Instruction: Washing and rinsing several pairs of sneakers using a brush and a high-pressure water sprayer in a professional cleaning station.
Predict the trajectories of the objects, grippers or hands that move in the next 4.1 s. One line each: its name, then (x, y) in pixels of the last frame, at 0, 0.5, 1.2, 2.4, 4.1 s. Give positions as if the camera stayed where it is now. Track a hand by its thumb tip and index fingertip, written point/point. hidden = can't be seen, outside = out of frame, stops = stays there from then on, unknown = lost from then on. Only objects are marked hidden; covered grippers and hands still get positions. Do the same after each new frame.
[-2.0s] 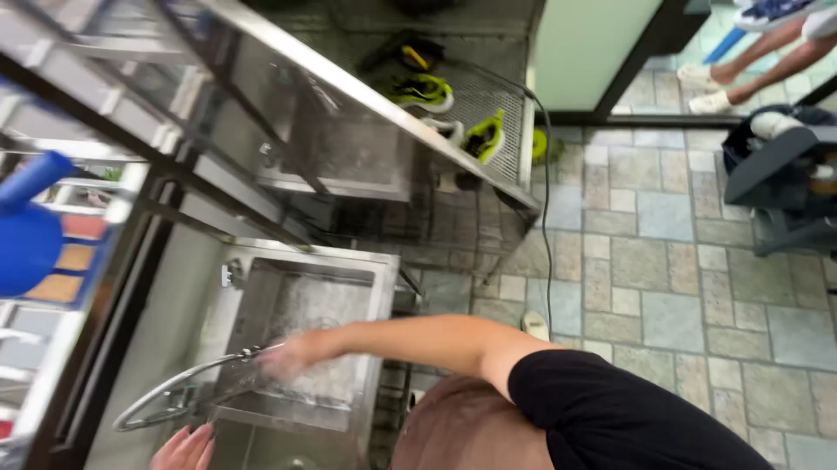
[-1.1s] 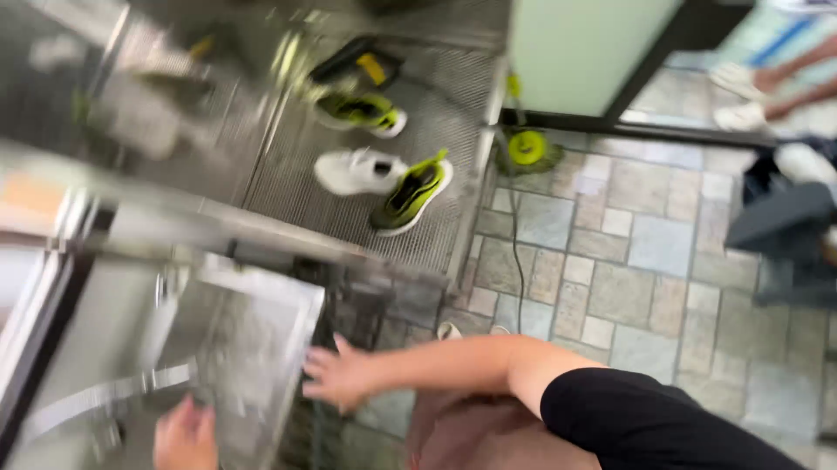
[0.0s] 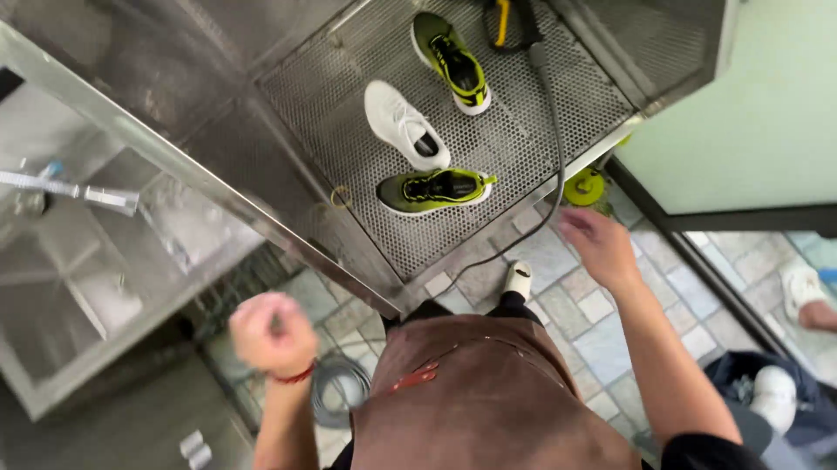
white sneaker with gum sole: (405, 125) (405, 125) (440, 131) (438, 125) hidden
black spray gun with yellow trigger: (510, 20) (510, 20) (510, 20) (510, 20) (626, 156)
left hand: (289, 299)/(283, 299) (416, 171)/(403, 158) (410, 113)/(405, 109) (384, 131)/(405, 102) unknown
right hand: (561, 231)/(562, 216) (588, 224)/(581, 217) (466, 185)/(481, 118) (475, 163)/(482, 104) (646, 208)/(635, 182)

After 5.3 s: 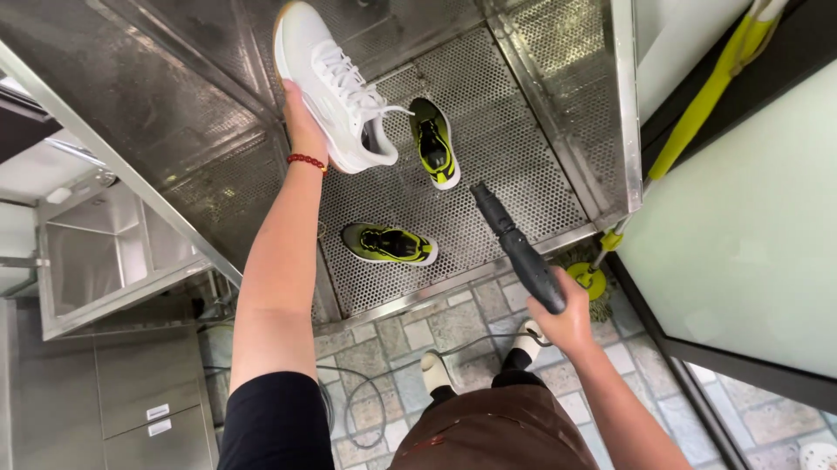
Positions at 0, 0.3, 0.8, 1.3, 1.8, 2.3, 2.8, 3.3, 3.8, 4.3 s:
white sneaker with gum sole: (333, 89) (331, 65) (320, 55) (320, 93) (342, 106) (334, 105) (325, 112) (328, 109) (331, 89) (323, 87)
black spray gun with yellow trigger: (521, 251) (512, 262) (513, 273) (461, 248) (422, 226) (426, 226) (424, 235) (426, 225) (413, 193) (413, 196)
left hand: (283, 80)/(304, 72) (300, 57)/(286, 22) (339, 94)/(311, 22) (273, 70)/(295, 69) (304, 75)/(327, 85) (295, 71)/(318, 87) (284, 82)/(308, 95) (286, 91)/(310, 90) (283, 80)/(317, 67) (270, 83)/(303, 66)
right hand: (529, 302)/(540, 275) (523, 303)/(531, 276) (522, 312)/(528, 287) (484, 294)/(491, 266) (454, 265)/(464, 248) (456, 267)/(464, 250) (462, 271)/(465, 251) (458, 261)/(461, 238) (439, 236)/(445, 224) (440, 239)/(447, 229)

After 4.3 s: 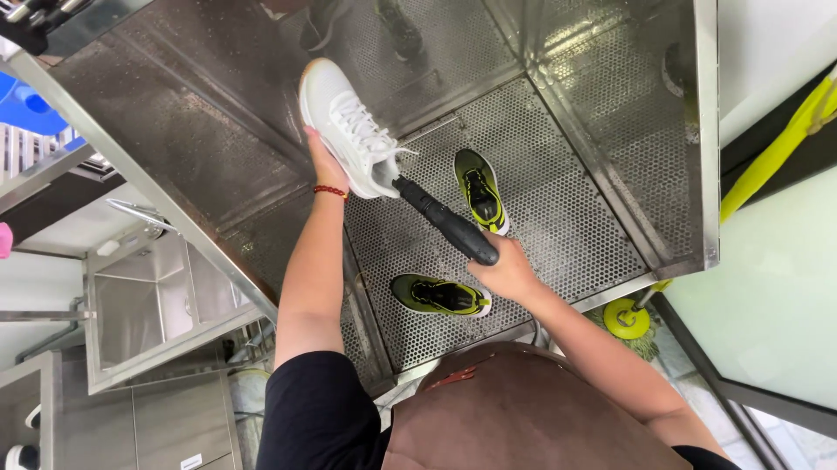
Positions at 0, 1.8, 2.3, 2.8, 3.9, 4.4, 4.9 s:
white sneaker with gum sole: (348, 128) (357, 146) (332, 155) (367, 186) (329, 183) (333, 182) (338, 190)
black spray gun with yellow trigger: (449, 223) (509, 283) (463, 217) (419, 186) (414, 257) (421, 264) (427, 268)
left hand: (301, 128)/(328, 111) (339, 194)/(327, 166) (292, 158)/(315, 139) (332, 191)/(354, 168) (300, 173)/(302, 167) (301, 174)/(309, 166) (310, 169)/(323, 165)
right hand: (474, 263)/(479, 253) (537, 336)/(545, 311) (476, 274)/(459, 236) (445, 243)/(415, 217) (443, 301)/(450, 284) (453, 307)/(456, 287) (455, 312)/(461, 289)

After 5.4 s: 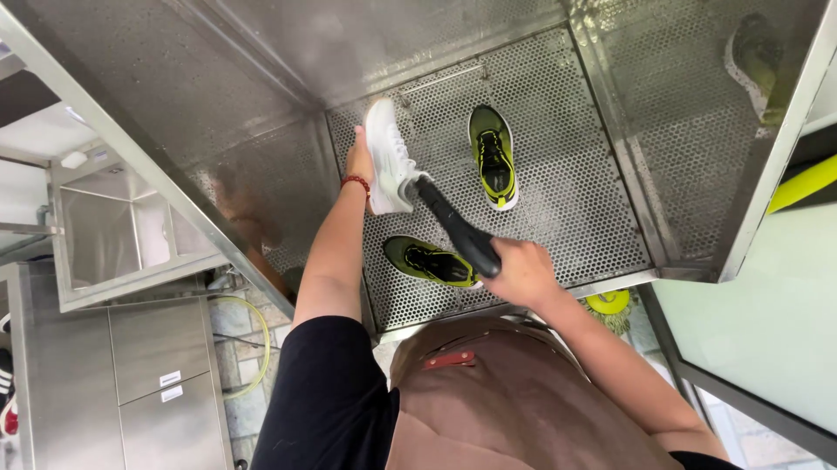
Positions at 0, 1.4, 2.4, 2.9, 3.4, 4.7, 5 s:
white sneaker with gum sole: (388, 157) (393, 135) (389, 160) (388, 175) (390, 176) (388, 172) (390, 161)
black spray gun with yellow trigger: (459, 228) (504, 231) (484, 257) (478, 260) (468, 255) (493, 259) (494, 259)
left hand: (356, 126)/(378, 135) (397, 162)/(366, 112) (357, 133)/(362, 121) (363, 155)/(366, 147) (364, 173)/(368, 157) (364, 146)/(366, 142) (357, 132)/(361, 136)
right hand: (483, 274)/(496, 258) (526, 281)/(535, 262) (510, 303)/(520, 285) (506, 298)/(515, 285) (499, 292)/(506, 281) (514, 299)/(524, 288) (516, 301)/(525, 289)

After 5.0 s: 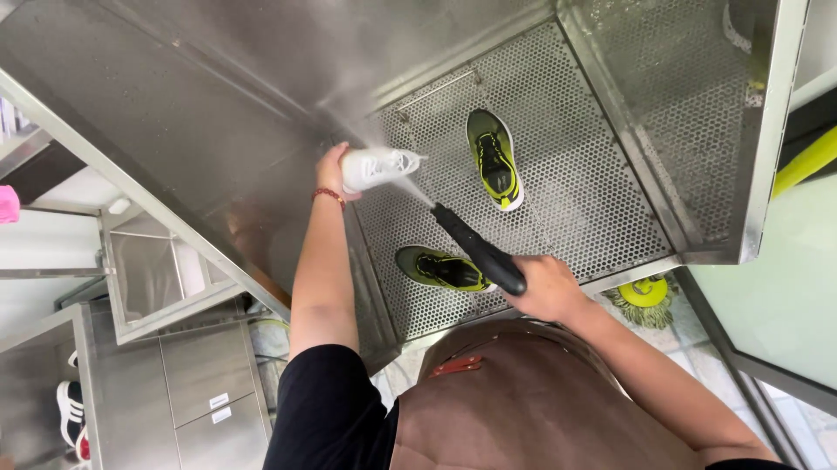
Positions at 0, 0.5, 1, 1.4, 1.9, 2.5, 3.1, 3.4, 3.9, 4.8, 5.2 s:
white sneaker with gum sole: (379, 167) (383, 170) (378, 171) (379, 171) (381, 170) (383, 170) (379, 187) (390, 195) (374, 134) (343, 113) (334, 114)
black spray gun with yellow trigger: (480, 251) (485, 244) (487, 239) (486, 238) (466, 220) (460, 220) (513, 228) (509, 247) (500, 214) (496, 175) (496, 176)
left hand: (343, 143)/(349, 146) (353, 157)/(358, 155) (354, 158)/(358, 159) (355, 155)/(359, 158) (356, 157)/(359, 158) (356, 159)/(358, 159) (356, 179)/(359, 180) (389, 197)/(391, 200) (353, 157)/(340, 117) (322, 139)/(314, 102) (313, 140)/(303, 102)
right hand: (505, 291)/(514, 277) (507, 285)/(514, 269) (506, 282)/(515, 266) (509, 277)/(516, 265) (485, 255)/(493, 246) (480, 253)/(487, 243) (527, 271)/(536, 258) (531, 289)/(536, 274) (516, 255)/(521, 250) (517, 215)/(508, 205) (522, 220)/(507, 205)

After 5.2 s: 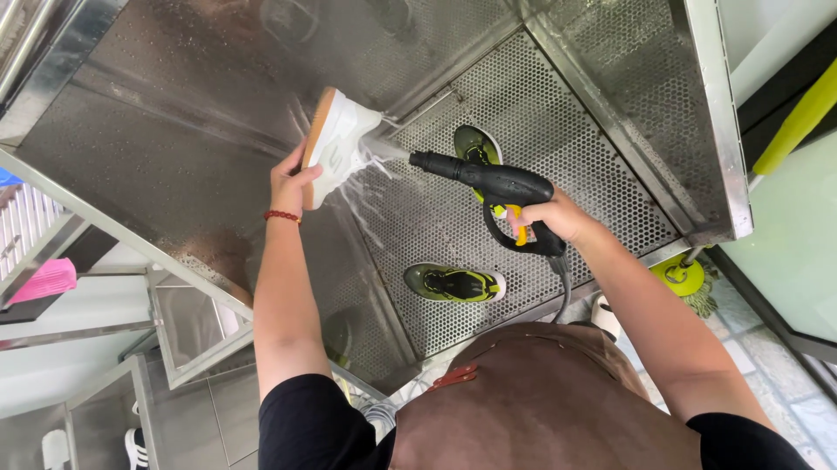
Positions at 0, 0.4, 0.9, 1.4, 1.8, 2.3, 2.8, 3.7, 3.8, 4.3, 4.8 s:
white sneaker with gum sole: (337, 144) (346, 141) (357, 128) (363, 136) (361, 135) (359, 133) (355, 134) (350, 140) (348, 154) (328, 163) (322, 162)
black spray gun with yellow trigger: (492, 181) (461, 207) (461, 167) (458, 170) (458, 165) (459, 163) (454, 166) (490, 196) (484, 195) (468, 183) (472, 184)
left hand: (320, 169)/(308, 136) (324, 168)/(310, 129) (331, 159)/(324, 116) (336, 163)/(331, 118) (335, 162)/(330, 119) (334, 163)/(328, 121) (332, 163)/(323, 123) (335, 151)/(323, 129) (335, 165)/(336, 148) (314, 171)/(333, 164) (304, 168)/(323, 162)
right hand: (523, 221)/(507, 209) (495, 246)/(495, 225) (486, 207)/(462, 190) (478, 199)/(470, 190) (482, 200)/(470, 191) (481, 199)/(467, 185) (478, 200)/(458, 187) (508, 242)/(506, 232) (503, 241)/(504, 231) (492, 225)/(489, 214) (498, 225)/(491, 213)

